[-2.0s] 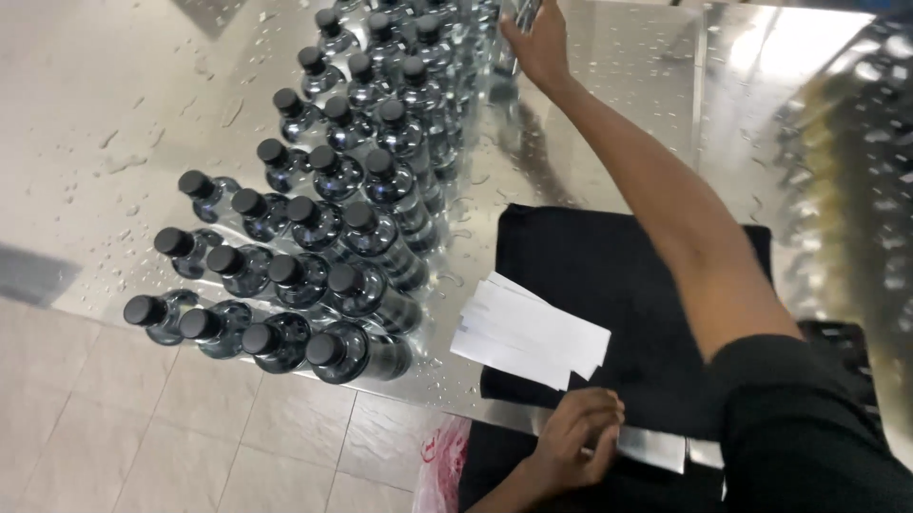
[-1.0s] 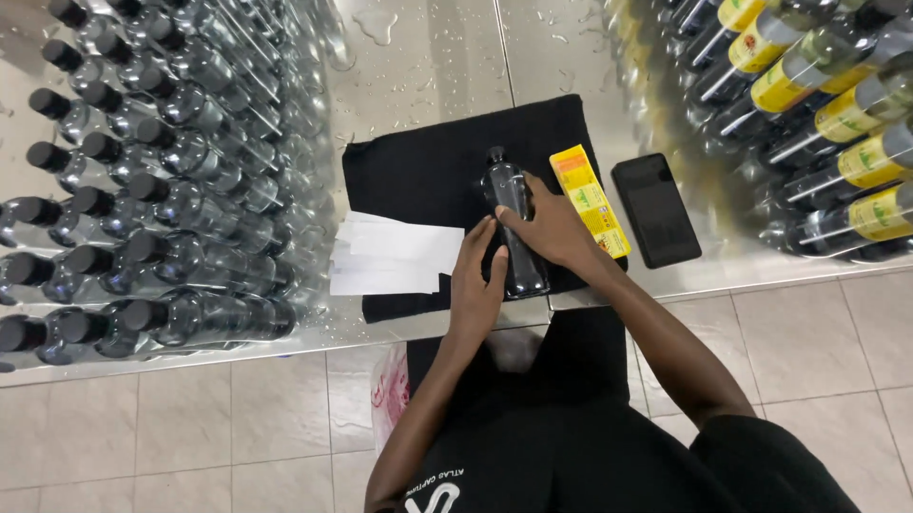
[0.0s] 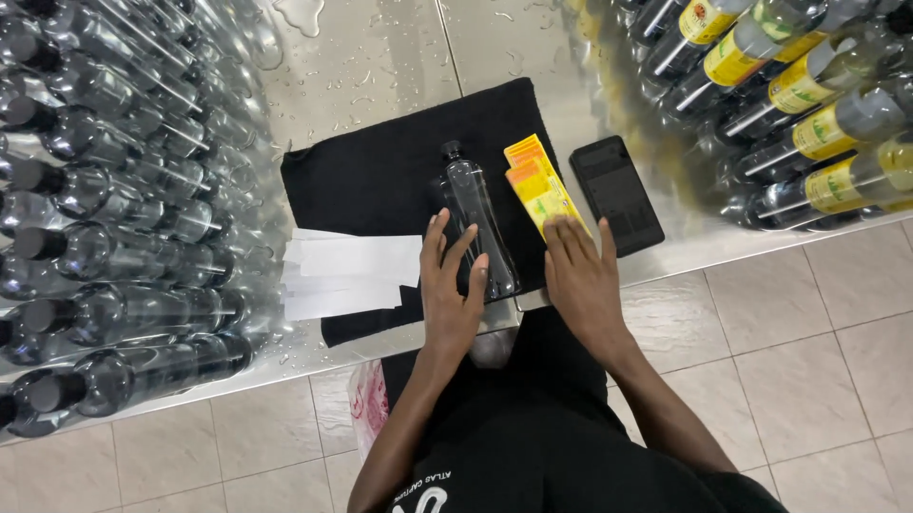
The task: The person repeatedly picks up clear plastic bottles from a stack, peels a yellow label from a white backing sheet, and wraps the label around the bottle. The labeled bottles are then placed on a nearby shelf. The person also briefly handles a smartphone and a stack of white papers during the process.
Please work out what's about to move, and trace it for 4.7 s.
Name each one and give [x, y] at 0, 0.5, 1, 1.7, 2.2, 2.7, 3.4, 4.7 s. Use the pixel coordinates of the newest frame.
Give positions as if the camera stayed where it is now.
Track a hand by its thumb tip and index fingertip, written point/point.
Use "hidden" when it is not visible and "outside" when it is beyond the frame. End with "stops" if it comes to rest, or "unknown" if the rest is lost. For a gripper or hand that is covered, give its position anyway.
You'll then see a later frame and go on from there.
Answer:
yellow label: [548, 208] [536, 256] [539, 261] [509, 281] [553, 301] [559, 327] [603, 278] [466, 285]
white backing strip: hidden [537, 250] [538, 254] [485, 250] [558, 320] [556, 318] [331, 232] [342, 225]
left hand: [481, 258]/[476, 227] [495, 241]/[485, 214] [520, 267]/[518, 242] [436, 244]/[433, 228] [523, 295]/[509, 268] [561, 352]/[571, 306] [293, 232]/[254, 231] [449, 280]/[450, 264]
right hand: [547, 251]/[544, 222] [571, 261]/[571, 243] [525, 275]/[540, 243] [567, 326]/[574, 309] [584, 280]/[583, 272] [549, 333]/[558, 325] [657, 268]/[643, 268] [534, 344]/[519, 335]

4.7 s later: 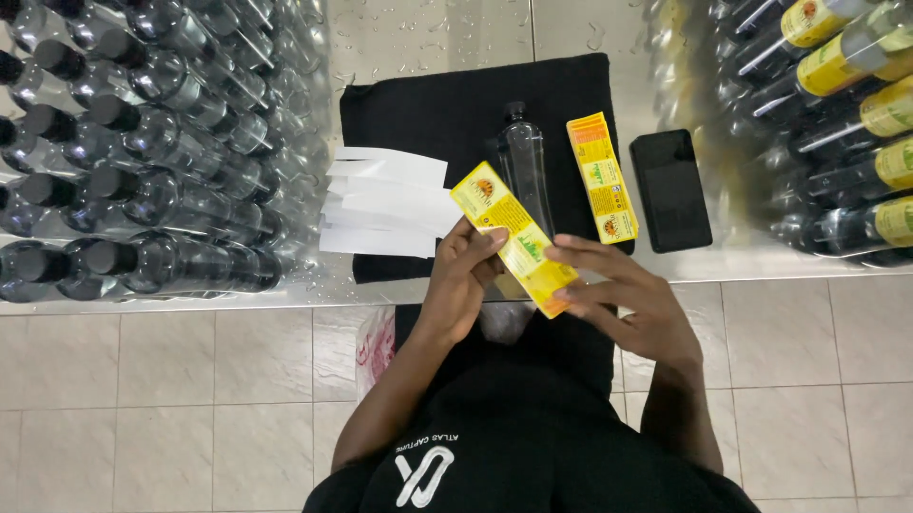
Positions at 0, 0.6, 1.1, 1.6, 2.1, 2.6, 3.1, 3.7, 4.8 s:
clear plastic bottle with black cap: [525, 180] [525, 180] [525, 180] [525, 180] [525, 180] [525, 180] [526, 179] [521, 174] [546, 234]
yellow label: [515, 238] [539, 238] [531, 179] [548, 193] [536, 175] [536, 175] [536, 173] [522, 176] [556, 277]
left hand: [501, 229]/[500, 218] [517, 250]/[515, 238] [513, 187]/[497, 170] [522, 210]/[513, 204] [512, 175]/[495, 150] [513, 177]/[492, 146] [514, 175]/[492, 146] [503, 177]/[488, 165] [509, 238]/[543, 221]
right hand: [571, 309]/[559, 297] [565, 241]/[562, 236] [570, 176]/[568, 177] [575, 188]/[585, 173] [553, 172]/[566, 168] [554, 171]/[566, 166] [554, 170]/[564, 165] [547, 208]/[563, 171] [517, 264]/[554, 224]

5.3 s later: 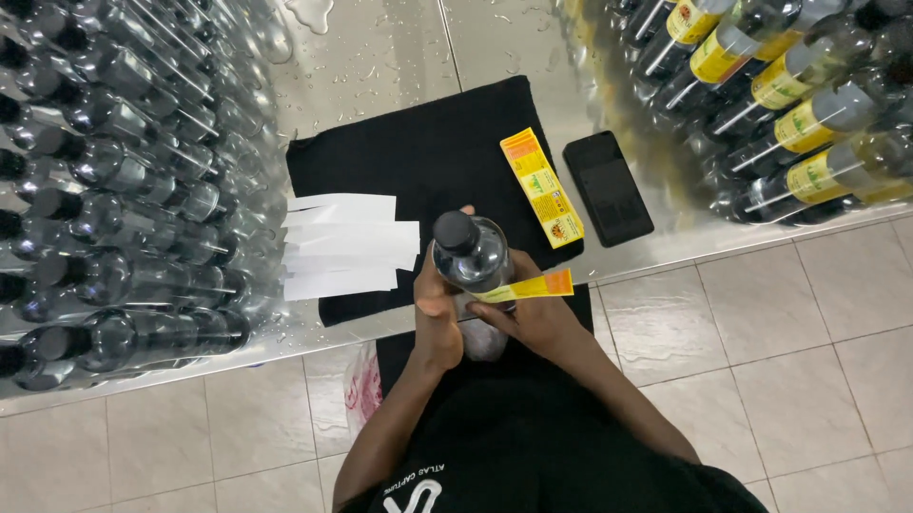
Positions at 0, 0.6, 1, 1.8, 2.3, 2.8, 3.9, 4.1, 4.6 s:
clear plastic bottle with black cap: [474, 256] [450, 256] [482, 281] [529, 271] [635, 256] [777, 120] hidden hidden hidden
yellow label: [502, 291] [483, 248] [509, 280] [538, 284] [619, 272] [754, 135] hidden hidden hidden
left hand: [422, 315]/[464, 220] [492, 251]/[438, 205] [532, 306]/[470, 236] [507, 260]/[505, 196] [657, 343]/[631, 194] [536, 330]/[515, 262] [359, 276]/[354, 266] [365, 285]/[363, 275] [358, 270]/[360, 261]
right hand: [472, 311]/[492, 258] [487, 313]/[498, 258] [513, 304]/[516, 238] [524, 318]/[563, 272] [600, 282]/[639, 272] [692, 156]/[749, 147] outside unknown

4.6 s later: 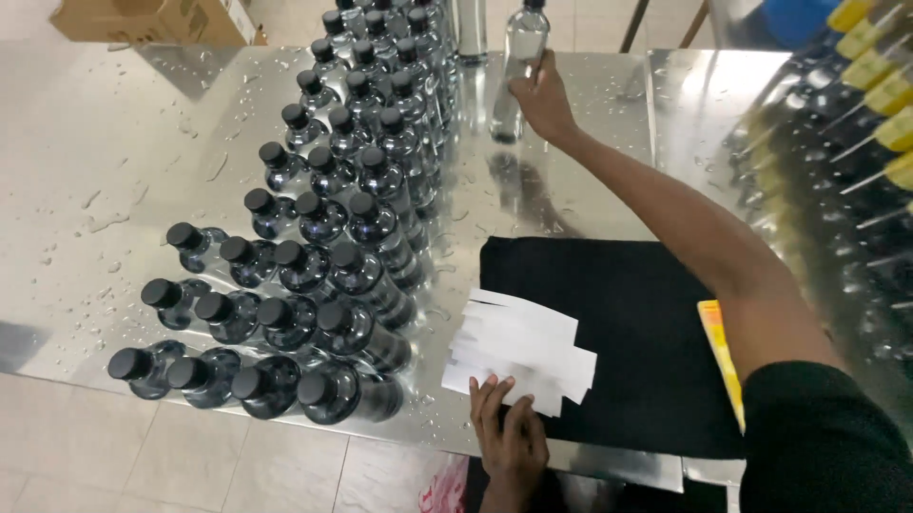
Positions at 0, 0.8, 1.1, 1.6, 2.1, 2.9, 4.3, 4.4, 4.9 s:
clear plastic bottle with black cap: [519, 68] [667, 383] [661, 380] [664, 377] [658, 373] stops
yellow label: hidden [745, 380] [745, 380] [745, 380] [742, 377] [754, 447] [720, 476] [756, 503] [797, 503]
white backing strip: hidden hidden hidden hidden hidden [722, 428] [684, 449] [720, 477] [739, 459]
left hand: [523, 406]/[531, 400] [646, 425]/[635, 383] [654, 410]/[642, 371] [657, 407]/[651, 369] [665, 427]/[672, 399] [720, 427]/[708, 391] [705, 463]/[673, 419] [749, 494]/[716, 446] outside
right hand: [512, 80]/[523, 62] [649, 377]/[685, 338] [658, 380]/[675, 347] [670, 378]/[680, 351] [735, 456]/[735, 417] [820, 499]/[832, 480] outside/[819, 512] outside/[827, 497] outside

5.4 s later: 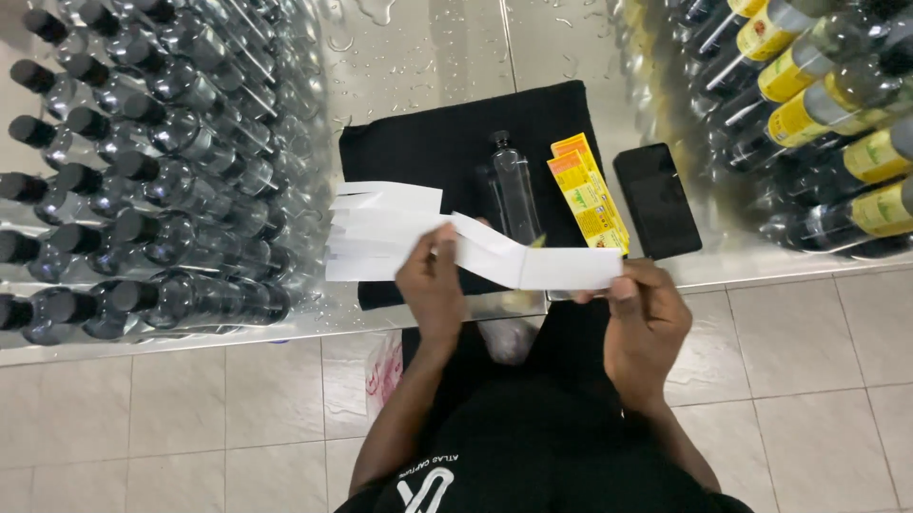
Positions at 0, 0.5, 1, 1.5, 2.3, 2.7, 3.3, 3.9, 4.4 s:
yellow label: [571, 268] [613, 200] [499, 255] [534, 249] [526, 201] [525, 199] [525, 198] [520, 198] [511, 197]
white backing strip: [486, 249] [387, 202] stops
left hand: [448, 237]/[457, 231] [363, 207]/[344, 195] [480, 245]/[480, 235] [508, 257]/[506, 248] [494, 206]/[478, 187] [494, 202]/[482, 183] [496, 202]/[484, 183] [494, 202]/[479, 182] [494, 200]/[483, 193]
right hand: [619, 279]/[609, 275] [639, 256]/[628, 243] [558, 307]/[530, 315] [604, 282]/[568, 262] [538, 185]/[558, 188] [537, 183]/[556, 188] [539, 184]/[559, 190] [533, 191]/[553, 195] [523, 225]/[535, 209]

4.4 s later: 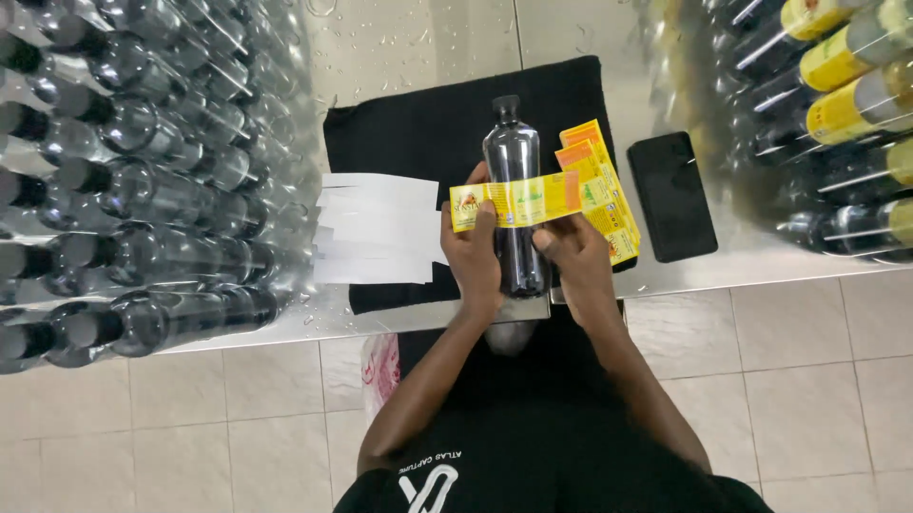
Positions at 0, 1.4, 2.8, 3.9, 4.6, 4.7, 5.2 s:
clear plastic bottle with black cap: [516, 200] [506, 280] [522, 273] [535, 248] [545, 251] stops
yellow label: [516, 201] [514, 287] [535, 290] [540, 252] [549, 251] [548, 249] [556, 257]
left hand: [498, 206]/[486, 195] [460, 267]/[483, 237] [517, 283]/[509, 202] [556, 253]/[558, 203] [592, 263]/[568, 222] [588, 257]/[556, 217] [614, 287]/[567, 235]
right hand: [530, 233]/[541, 209] [521, 318]/[569, 280] [533, 352]/[542, 296] [538, 313]/[579, 266] [548, 311]/[591, 271] [550, 311]/[591, 274] [557, 310]/[596, 277]

